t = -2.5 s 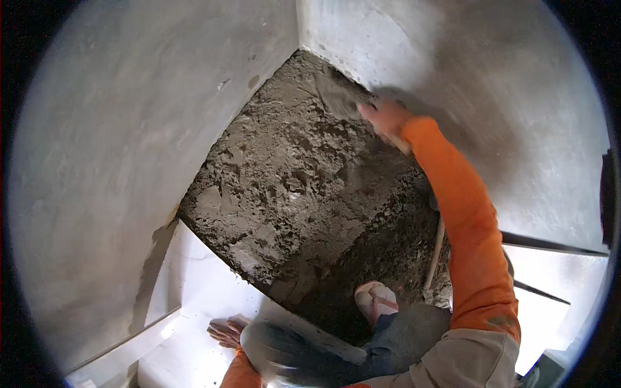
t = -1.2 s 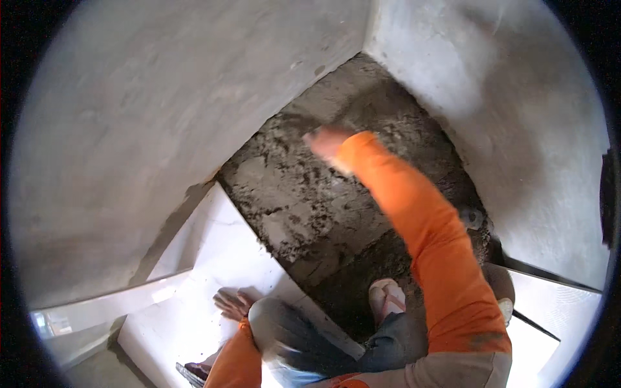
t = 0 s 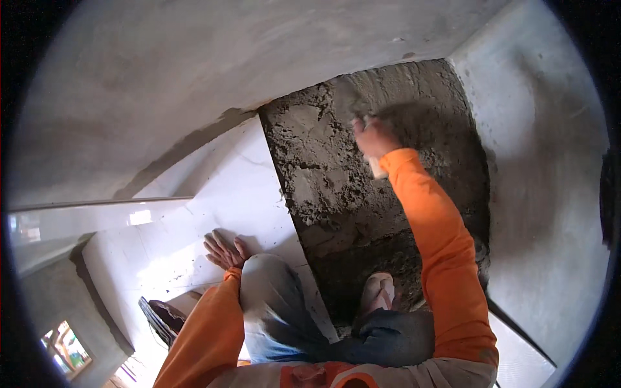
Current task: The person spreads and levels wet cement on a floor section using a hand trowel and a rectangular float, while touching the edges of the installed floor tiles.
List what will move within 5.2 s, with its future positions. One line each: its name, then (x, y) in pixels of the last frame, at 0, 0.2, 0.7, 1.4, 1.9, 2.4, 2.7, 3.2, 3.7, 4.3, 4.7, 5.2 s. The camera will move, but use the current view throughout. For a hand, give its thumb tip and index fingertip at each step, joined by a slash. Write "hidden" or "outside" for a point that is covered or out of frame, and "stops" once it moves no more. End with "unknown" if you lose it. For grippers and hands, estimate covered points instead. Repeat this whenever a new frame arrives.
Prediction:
hand trowel with wooden handle: (351, 107) (344, 115) (342, 128) (343, 245) (300, 126) (316, 185) (292, 127) (301, 120) (323, 134) (323, 125) (303, 138) (324, 135)
right hand: (356, 120)/(366, 124) (339, 128)/(350, 126) (352, 144)/(363, 141) (372, 265)/(370, 254) (316, 139)/(330, 126) (328, 207)/(339, 196) (296, 143)/(311, 131) (308, 136)/(324, 126) (343, 138)/(361, 130) (326, 130)/(333, 155) (306, 143)/(326, 147) (316, 142)/(334, 155)

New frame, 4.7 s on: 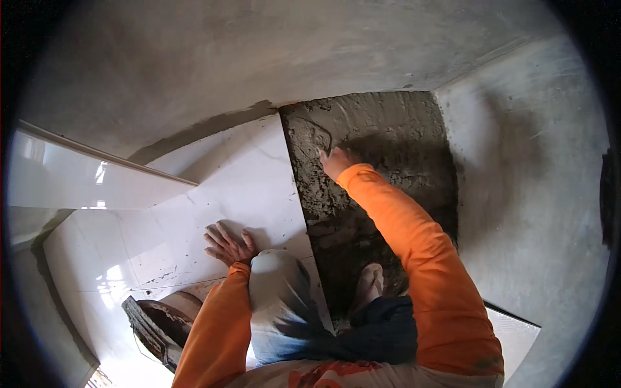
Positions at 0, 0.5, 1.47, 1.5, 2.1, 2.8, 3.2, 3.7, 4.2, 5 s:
hand trowel with wooden handle: (316, 142) (336, 141) (316, 136) (325, 136) (341, 184) (382, 153) (420, 148) (340, 169) (366, 139) (354, 123)
right hand: (321, 145)/(334, 152) (331, 146)/(341, 160) (322, 145)/(334, 152) (327, 144)/(338, 151) (351, 191)/(364, 186) (392, 163)/(395, 173) (417, 151)/(413, 167) (359, 172)/(364, 178) (371, 153)/(378, 150) (366, 158)/(371, 147)

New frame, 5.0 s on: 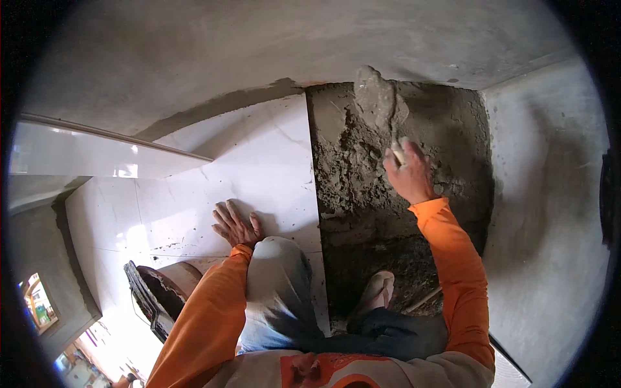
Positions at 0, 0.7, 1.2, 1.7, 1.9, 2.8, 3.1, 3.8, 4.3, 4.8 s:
hand trowel with wooden handle: (382, 111) (367, 107) (344, 131) (405, 113) (344, 122) (353, 138) (335, 140) (364, 170) (355, 231) (404, 175)
left hand: (251, 214)/(226, 201) (251, 215)/(225, 202) (252, 213)/(226, 201) (253, 215)/(227, 202) (255, 213)/(228, 201) (254, 213)/(227, 201) (252, 214)/(225, 202) (249, 210)/(223, 198) (244, 209)/(220, 198) (344, 237)/(329, 215)
right hand: (392, 152)/(400, 140) (377, 120)/(387, 114) (346, 135)/(361, 150) (396, 120)/(402, 129) (349, 124)/(355, 137) (353, 148)/(370, 159) (342, 152)/(360, 162) (369, 194)/(380, 182) (372, 250)/(380, 243) (408, 199)/(422, 186)

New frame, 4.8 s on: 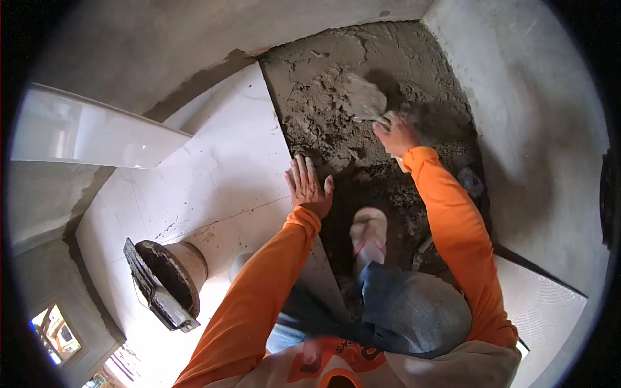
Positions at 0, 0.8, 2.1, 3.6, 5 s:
hand trowel with wooden handle: (370, 104) (345, 115) (378, 136) (357, 158) (328, 129)
yellow plastic jug: (233, 326) (233, 326) (233, 386) (260, 200) (229, 362)
left hand: (328, 177)/(308, 158) (289, 222)/(275, 202) outside/(205, 387) (224, 203)/(212, 156) outside
right hand: (379, 122)/(393, 112) (358, 142)/(365, 133) (385, 159)/(403, 145) (386, 182)/(393, 160) (359, 134)/(364, 120)

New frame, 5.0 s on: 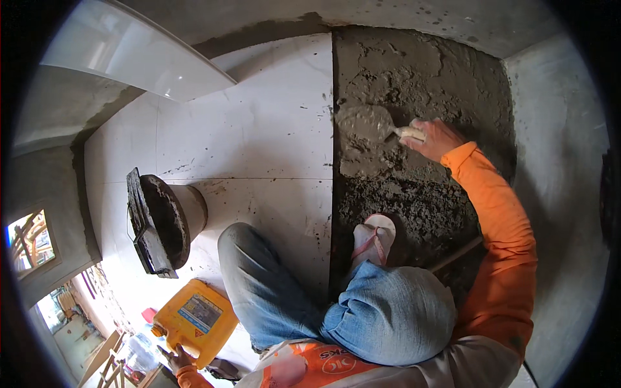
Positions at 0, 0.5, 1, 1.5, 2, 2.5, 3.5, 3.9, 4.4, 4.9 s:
hand trowel with wooden handle: (376, 126) (377, 184) (375, 174) (382, 107) (373, 114) (359, 137) (370, 114) (372, 153) (376, 87) (376, 91)
yellow plastic jug: (195, 321) (181, 311) stops
left hand: (173, 348)/(158, 346) (251, 227)/(242, 208) (329, 126)/(314, 103) (328, 190)/(322, 160) (268, 295)/(264, 271) (239, 279)/(223, 259) (337, 157)/(332, 134) (250, 261)/(247, 243) (248, 249)/(239, 228) (294, 207)/(281, 178)
right hand: (405, 143)/(414, 132) (395, 221)/(407, 208) (379, 222)/(392, 212) (396, 143)/(411, 129) (379, 145)/(391, 141) (374, 164)/(390, 155) (389, 148)/(399, 140) (412, 169)/(413, 149) (408, 100)/(413, 85) (404, 94)/(412, 82)

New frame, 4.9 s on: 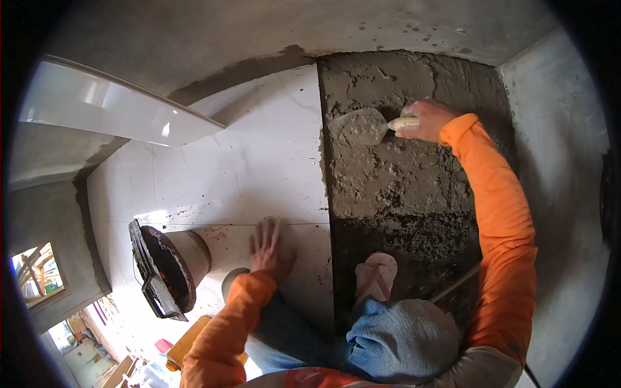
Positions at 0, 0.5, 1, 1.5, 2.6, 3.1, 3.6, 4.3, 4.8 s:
hand trowel with wooden handle: (369, 126) (361, 77) (357, 88) (363, 134) (416, 83) (497, 158) (475, 298) (453, 310) (453, 310)
left hand: (295, 251)/(279, 223) (326, 202)/(308, 181) (365, 174)/(352, 141) (265, 318)/(255, 297) (251, 278)/(245, 264) (241, 280)/(227, 262) (246, 333)/(233, 316) (251, 264)/(242, 244) (265, 265)/(259, 247)
right hand: (397, 127)/(406, 111) (378, 96)/(389, 89) (378, 103)/(390, 97) (391, 158)/(402, 140) (415, 104)/(427, 100) (468, 191)/(486, 188) (449, 295)/(439, 295) (385, 347)/(393, 338) outside

